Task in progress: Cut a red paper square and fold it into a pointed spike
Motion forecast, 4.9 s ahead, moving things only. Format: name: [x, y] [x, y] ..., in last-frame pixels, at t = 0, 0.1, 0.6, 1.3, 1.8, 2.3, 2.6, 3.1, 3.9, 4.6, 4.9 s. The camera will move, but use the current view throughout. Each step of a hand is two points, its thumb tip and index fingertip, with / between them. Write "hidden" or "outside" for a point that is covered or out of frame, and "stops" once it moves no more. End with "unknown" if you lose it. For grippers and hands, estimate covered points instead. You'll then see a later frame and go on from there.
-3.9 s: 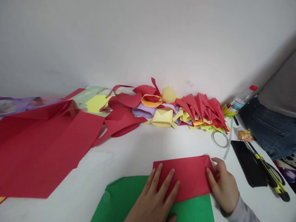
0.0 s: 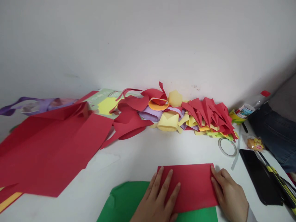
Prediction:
small folded red paper: [187, 187] [186, 187] [185, 185] [185, 183] [184, 185] [189, 188] [185, 178] [184, 179] [182, 181] [194, 181] [203, 169]
left hand: [173, 205]/[180, 183] [174, 207]/[180, 183] [178, 201]/[180, 183] [182, 202]/[182, 181] [161, 200]/[170, 176] outside/[185, 208] [181, 219]/[188, 199] [172, 221]/[176, 199] [179, 206]/[184, 201] [168, 206]/[173, 199] [159, 190]/[163, 184]
right hand: [214, 177]/[210, 167] [214, 177]/[210, 167] [195, 189]/[210, 166] [195, 196]/[211, 167] [212, 197]/[219, 163] [206, 221]/[198, 200] [196, 201]/[191, 196] [200, 210]/[198, 204] [200, 202]/[194, 196] [206, 200]/[202, 196] [214, 191]/[210, 187]

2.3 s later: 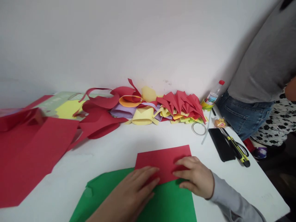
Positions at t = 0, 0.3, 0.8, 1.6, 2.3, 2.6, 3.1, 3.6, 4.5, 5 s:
small folded red paper: [163, 165] [161, 160] [160, 160] [157, 161] [166, 157] [174, 147] [139, 167] [142, 169] [173, 145] [172, 172]
left hand: [150, 190]/[160, 179] [159, 190]/[165, 174] [150, 193]/[154, 177] [154, 178]/[160, 175] [142, 179]/[149, 175] [131, 167]/[136, 164] [141, 183]/[152, 176] [145, 185]/[156, 176] [133, 160]/[139, 154] [142, 160]/[142, 146]
right hand: [178, 184]/[172, 172] [171, 173]/[168, 171] [174, 178]/[173, 175] [172, 171]/[168, 169] [176, 168]/[174, 167] [183, 161]/[180, 159] [175, 170]/[172, 168] [169, 175]/[165, 172] [195, 151]/[191, 152] [189, 159]/[186, 164]

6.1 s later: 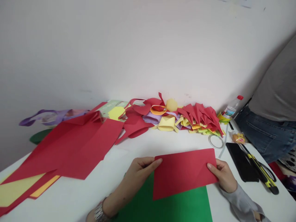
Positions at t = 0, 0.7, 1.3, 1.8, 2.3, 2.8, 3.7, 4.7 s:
small folded red paper: [185, 173] [184, 173] [185, 167] [184, 163] [184, 165] [184, 164] [172, 163] [189, 150]
left hand: [164, 159]/[148, 174] [164, 157]/[154, 172] [171, 170]/[167, 181] [170, 165]/[163, 175] [168, 166]/[163, 176] [168, 164]/[163, 174] [183, 177]/[178, 192] [168, 161]/[165, 167]
right hand: [208, 164]/[202, 163] [206, 164]/[201, 163] [207, 161]/[203, 160] [207, 159]/[202, 162] [213, 155]/[209, 163] [214, 155]/[209, 164] [188, 185]/[189, 180] [202, 168]/[203, 168]

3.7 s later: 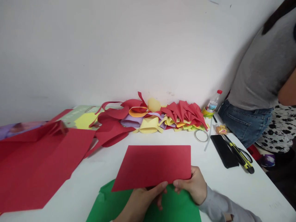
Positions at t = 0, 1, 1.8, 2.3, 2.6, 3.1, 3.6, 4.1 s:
small folded red paper: [155, 165] [172, 150] [157, 159] [148, 153] [153, 155] [164, 169] [169, 161] [166, 167]
left hand: [167, 178]/[163, 194] [148, 165]/[147, 171] [162, 171]/[159, 185] [153, 166]/[148, 180] [156, 169]/[151, 184] [149, 159]/[150, 159] [159, 186]/[164, 172] [162, 202]/[175, 185]
right hand: [172, 185]/[174, 179] [186, 165]/[188, 164] [178, 177]/[178, 172] [189, 160]/[191, 150] [185, 173]/[177, 169] [183, 191]/[178, 192] [193, 173]/[185, 171] [176, 170]/[176, 153]

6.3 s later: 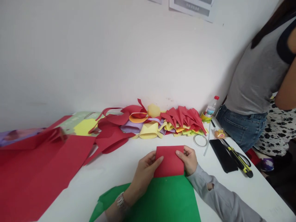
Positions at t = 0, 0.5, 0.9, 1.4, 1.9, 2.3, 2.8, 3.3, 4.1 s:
small folded red paper: [169, 162] [171, 166] [168, 166] [169, 167] [169, 166] [169, 167] [169, 167] [170, 179] [176, 169]
left hand: [166, 156]/[167, 153] [164, 154]/[165, 158] [162, 154]/[163, 158] [162, 155]/[163, 159] [162, 155]/[164, 158] [162, 155]/[163, 158] [162, 155]/[163, 159] [168, 160]/[167, 169] [171, 167]/[168, 173]
right hand: [176, 152]/[176, 151] [176, 152]/[177, 155] [177, 153]/[178, 154] [177, 152]/[178, 154] [177, 153]/[178, 154] [177, 153]/[178, 154] [177, 153]/[177, 155] [170, 165]/[172, 167] [177, 154]/[180, 160]

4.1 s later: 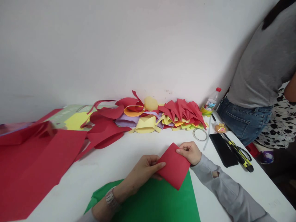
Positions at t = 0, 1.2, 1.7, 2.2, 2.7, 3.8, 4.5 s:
small folded red paper: [174, 165] [172, 156] [171, 156] [172, 155] [172, 154] [172, 155] [161, 148]
left hand: [169, 163]/[166, 169] [166, 156]/[162, 164] [168, 158]/[166, 166] [171, 161]/[165, 171] [171, 161]/[166, 172] [173, 172]/[166, 180] [167, 160]/[159, 176]
right hand: [175, 150]/[178, 155] [179, 143]/[180, 149] [180, 143]/[180, 149] [182, 142]/[181, 149] [182, 142]/[181, 148] [180, 142]/[181, 149] [163, 166]/[164, 167]

